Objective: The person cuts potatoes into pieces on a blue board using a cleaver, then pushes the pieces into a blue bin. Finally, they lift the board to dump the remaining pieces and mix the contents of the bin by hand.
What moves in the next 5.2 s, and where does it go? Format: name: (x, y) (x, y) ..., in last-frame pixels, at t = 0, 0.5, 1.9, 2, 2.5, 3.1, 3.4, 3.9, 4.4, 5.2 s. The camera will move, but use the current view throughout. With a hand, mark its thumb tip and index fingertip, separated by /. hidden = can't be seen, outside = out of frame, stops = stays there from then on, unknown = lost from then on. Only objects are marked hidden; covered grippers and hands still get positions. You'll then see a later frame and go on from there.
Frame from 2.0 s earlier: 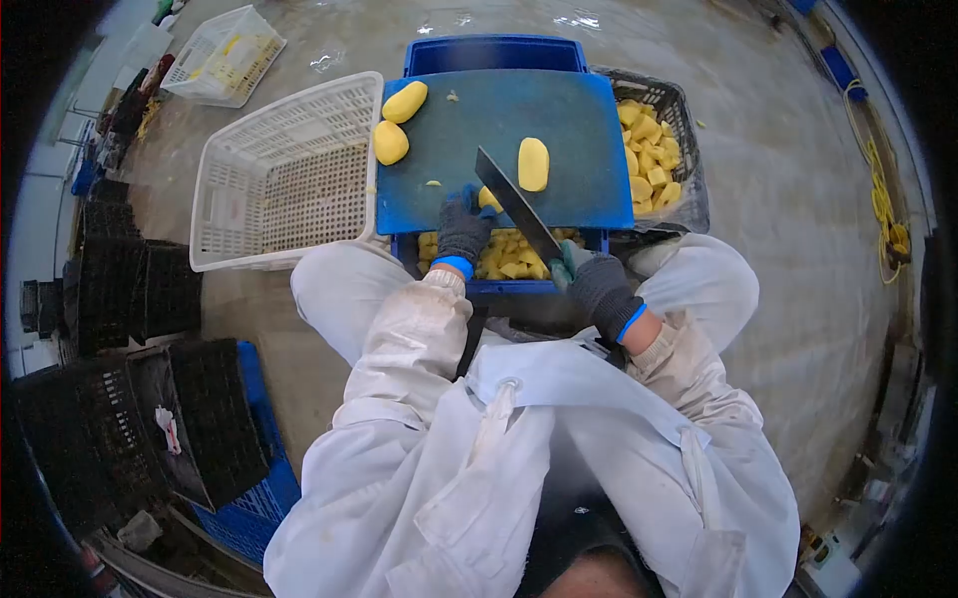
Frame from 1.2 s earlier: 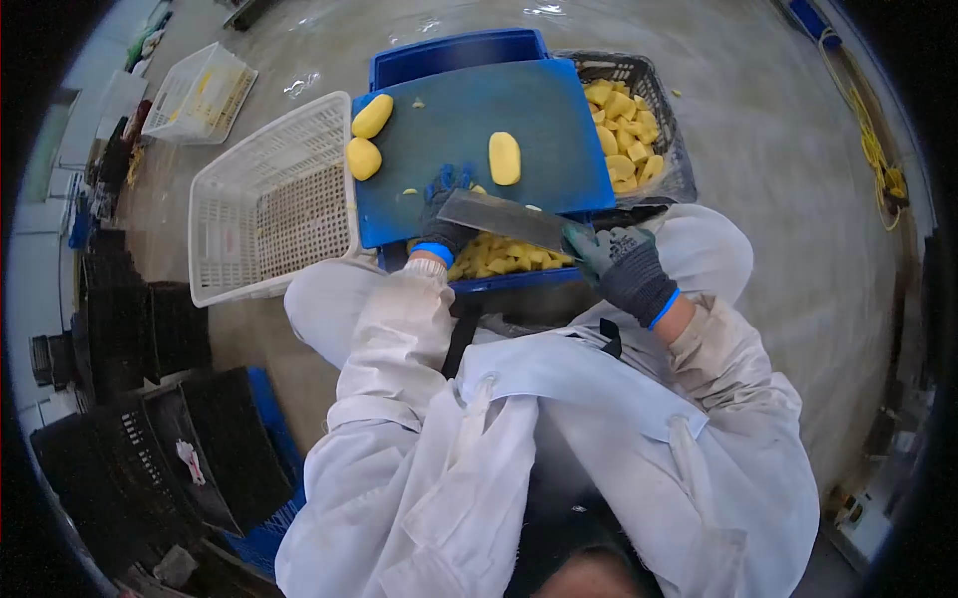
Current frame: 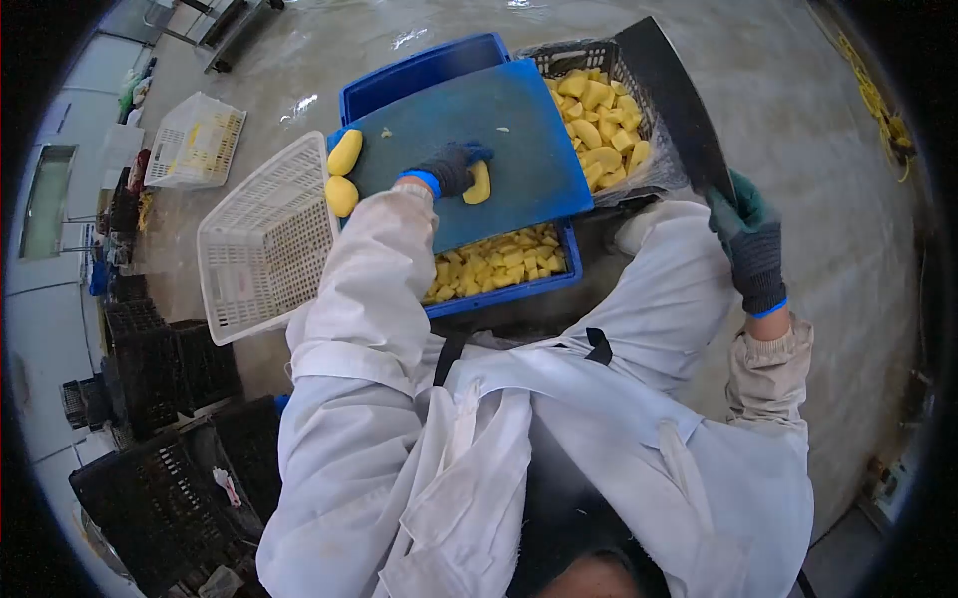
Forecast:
steel cleaver: (683, 112) (506, 201) (579, 159) (577, 156) (602, 138) (633, 128) (552, 134) (473, 197) (469, 181) (569, 132)
peeled potato half: (476, 181) (473, 189) (494, 165) (494, 165) (494, 165) (491, 179) (473, 169) (461, 160) (454, 151) (504, 127)
left hand: (464, 174)/(488, 153) (457, 196)/(456, 184) (448, 205)/(452, 195) (443, 206)/(446, 196) (480, 218)/(465, 196) (496, 174)/(491, 162) (457, 164)/(472, 158) (462, 166)/(458, 140) (458, 151)/(445, 129) (502, 109)/(505, 100)
right hand: (711, 201)/(713, 181) (547, 258)/(553, 243) (595, 203)/(594, 202) (594, 200)/(592, 200) (608, 181)/(606, 185) (631, 168)/(626, 172) (592, 206)/(588, 182) (561, 241)/(542, 203) (558, 238)/(542, 197) (601, 205)/(597, 205)

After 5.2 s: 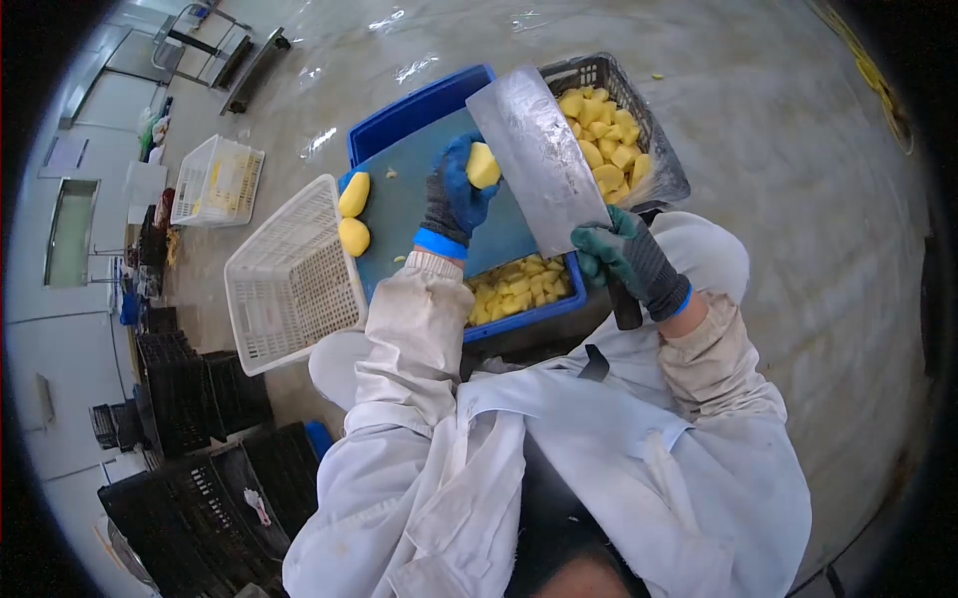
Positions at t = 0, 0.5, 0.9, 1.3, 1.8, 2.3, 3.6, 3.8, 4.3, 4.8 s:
steel cleaver: (542, 164) (579, 95) (625, 80) (636, 70) (540, 121) (466, 223) (478, 245) (481, 253) (493, 246) (546, 202)
peeled potato half: (482, 166) (548, 122) (568, 87) (542, 92) (439, 238) (452, 254) (468, 245) (465, 250) (466, 242) hidden
left hand: (479, 149)/(483, 139) (536, 104)/(530, 93) (588, 96)/(584, 65) (543, 89)/(536, 69) (442, 247)/(443, 232) (451, 265)/(445, 234) (468, 257)/(454, 237) (466, 258)/(453, 245) (468, 253)/(453, 225) (434, 272)/(427, 248)
right hand: (579, 232)/(577, 232) (613, 151)/(607, 148) (642, 133)/(637, 134) (650, 125)/(646, 128) (573, 178)/(572, 179) (526, 240)/(523, 227) (519, 290)/(523, 280) (522, 299)/(533, 289) (531, 294)/(535, 281) (568, 256)/(567, 252)

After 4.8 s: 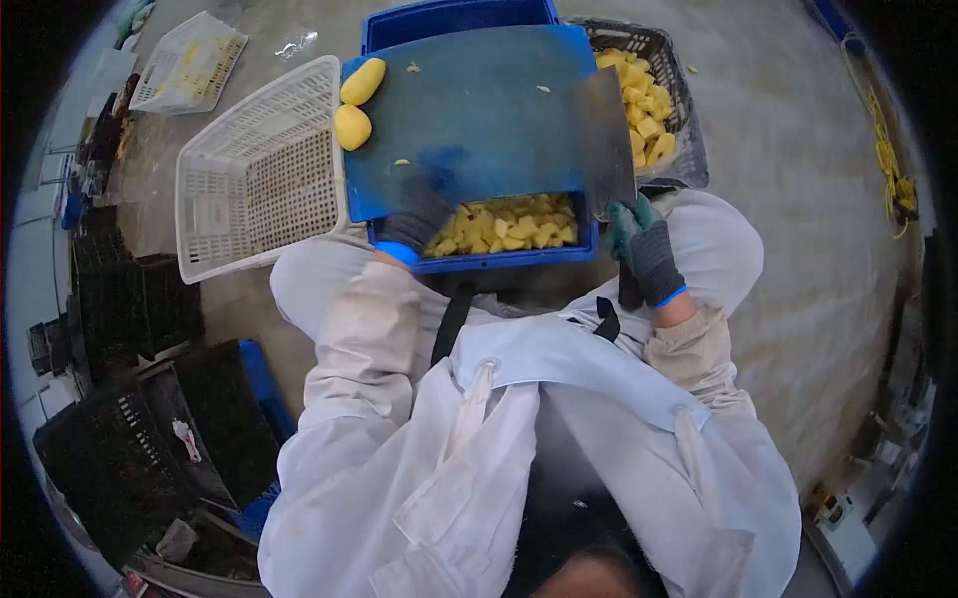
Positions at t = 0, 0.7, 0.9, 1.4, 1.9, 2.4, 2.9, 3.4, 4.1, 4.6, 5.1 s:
steel cleaver: (605, 147) (554, 144) (529, 155) (507, 150) (528, 143) (619, 142) (605, 139) (555, 146) (512, 149) (508, 138) (531, 143)
round peeled potato: (352, 127) (499, 156) (494, 157) (496, 158) (499, 142) (493, 143) (485, 139) (501, 155) (494, 152) (510, 148) (483, 148)
left hand: (452, 185)/(449, 156) (493, 160)/(478, 132) (488, 159)/(476, 132) (491, 162)/(474, 136) (508, 158)/(488, 114) (462, 151)/(474, 130) (474, 149)/(458, 120) (500, 159)/(481, 136) (504, 162)/(485, 138) (508, 161)/(497, 133) (470, 153)/(460, 134)
right hand: (614, 207)/(610, 203) (579, 210)/(579, 197) (560, 220)/(565, 202) (538, 209)/(551, 202) (545, 188)/(546, 186) (621, 187)/(616, 189) (609, 189)/(604, 191) (570, 205)/(570, 194) (540, 205)/(551, 197) (518, 212)/(532, 192) (542, 204)/(543, 187)

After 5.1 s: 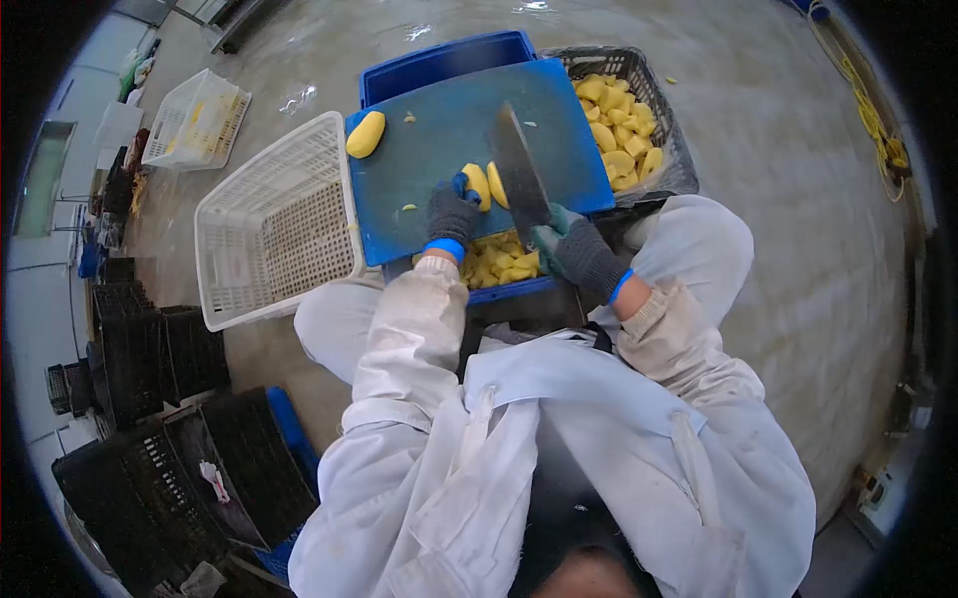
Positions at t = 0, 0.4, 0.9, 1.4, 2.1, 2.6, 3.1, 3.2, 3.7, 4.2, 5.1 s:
steel cleaver: (521, 176) (487, 181) (498, 143) (488, 165) (490, 175) (465, 172) (499, 185) (498, 189) (503, 140) (509, 211) (517, 224)
left hand: (470, 193)/(459, 176) (471, 196)/(463, 182) (472, 199)/(463, 183) (520, 231)/(507, 191) (522, 236)/(507, 194) (520, 239)/(506, 196) (517, 243)/(503, 205) (516, 239)/(503, 200) (500, 230)/(491, 197) (460, 248)/(459, 229) (383, 138)/(366, 120)
right hand: (537, 231)/(538, 215) (494, 228)/(502, 227) (533, 204)/(533, 191) (547, 157)/(553, 146) (553, 167)/(557, 154) (520, 171)/(521, 160) (559, 176)/(563, 165) (555, 181)/(559, 170) (558, 159)/(557, 146) (572, 197)/(568, 192) (570, 230)/(565, 221)

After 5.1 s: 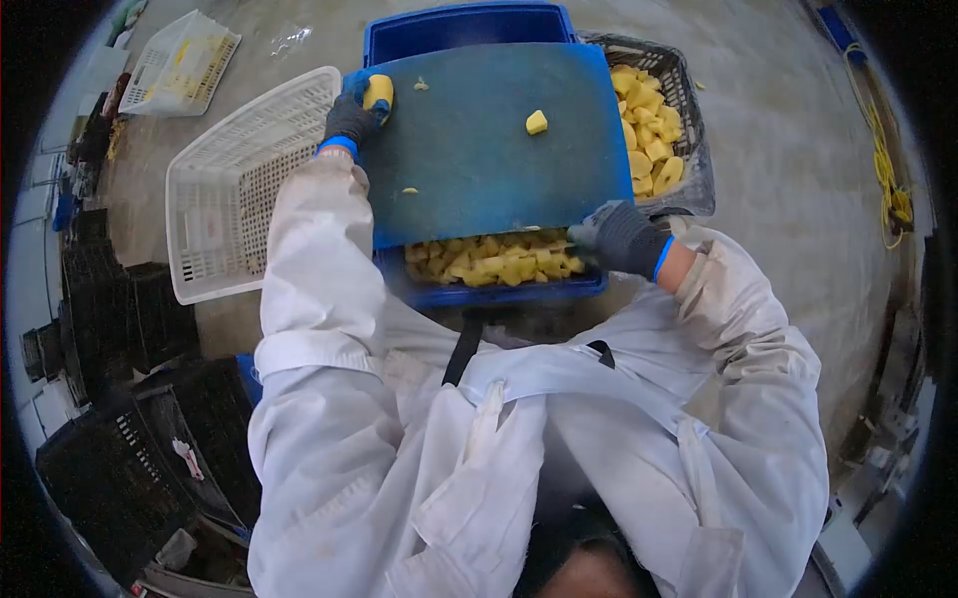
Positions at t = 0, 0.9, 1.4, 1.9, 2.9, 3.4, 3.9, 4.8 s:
steel cleaver: (531, 230) (519, 176) (484, 154) (528, 152) (572, 177) (548, 203) (528, 193) (533, 219)
long peeled potato: (376, 94) (473, 168) (470, 170) (466, 164) (506, 171) (510, 171) (512, 173) (529, 164)
left hand: (387, 105)/(369, 82) (474, 170)/(456, 152) (472, 174)/(453, 155) (460, 163)/(447, 134) (493, 186)/(482, 170) (482, 179)/(476, 169) (488, 187)/(482, 169) (484, 201)/(473, 187)
right hand: (589, 247)/(584, 236) (548, 235)/(553, 227) (508, 203)/(522, 196) (545, 205)/(543, 202) (599, 241)/(603, 225) (587, 264)/(594, 250) (568, 250)/(577, 238) (560, 266)/(568, 261)

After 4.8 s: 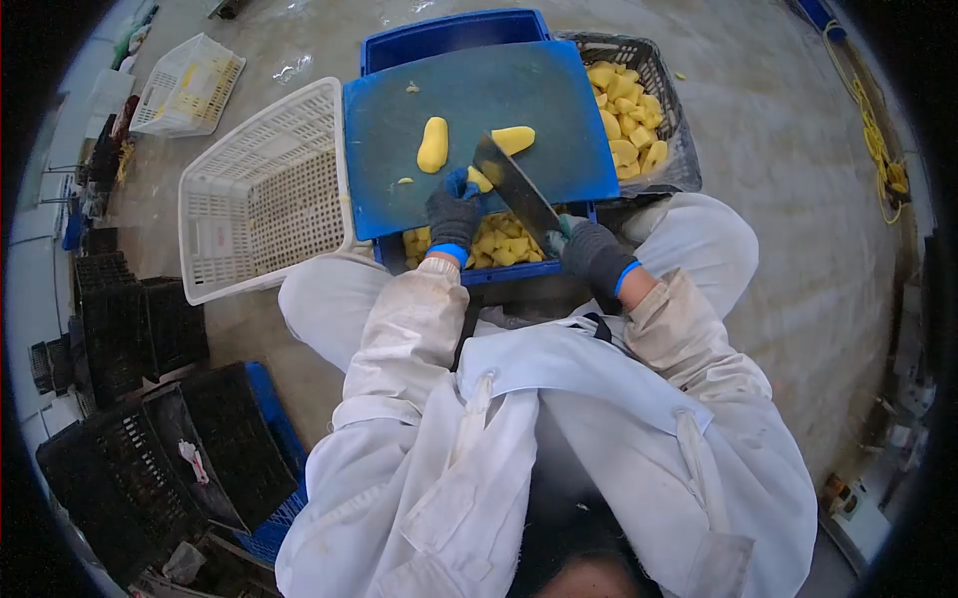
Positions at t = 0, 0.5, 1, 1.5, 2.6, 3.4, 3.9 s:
steel cleaver: (519, 194) (525, 205) (545, 193) (581, 183) (548, 167) (572, 174) (526, 183)
long peeled potato: (510, 141) (510, 141) (510, 141) (510, 141) (513, 143) (486, 167) (481, 163)
left hand: (474, 184)/(464, 173) (474, 192)/(466, 171) (486, 197)/(474, 164) (505, 171)/(481, 150) (499, 144)/(497, 127) (473, 171)/(471, 155) (488, 178)/(464, 147)
right hand: (548, 236)/(557, 234) (557, 254)/(568, 250) (573, 247)/(574, 243) (602, 241)/(598, 238) (568, 219)/(579, 217) (591, 227)/(587, 229) (565, 234)/(575, 228)

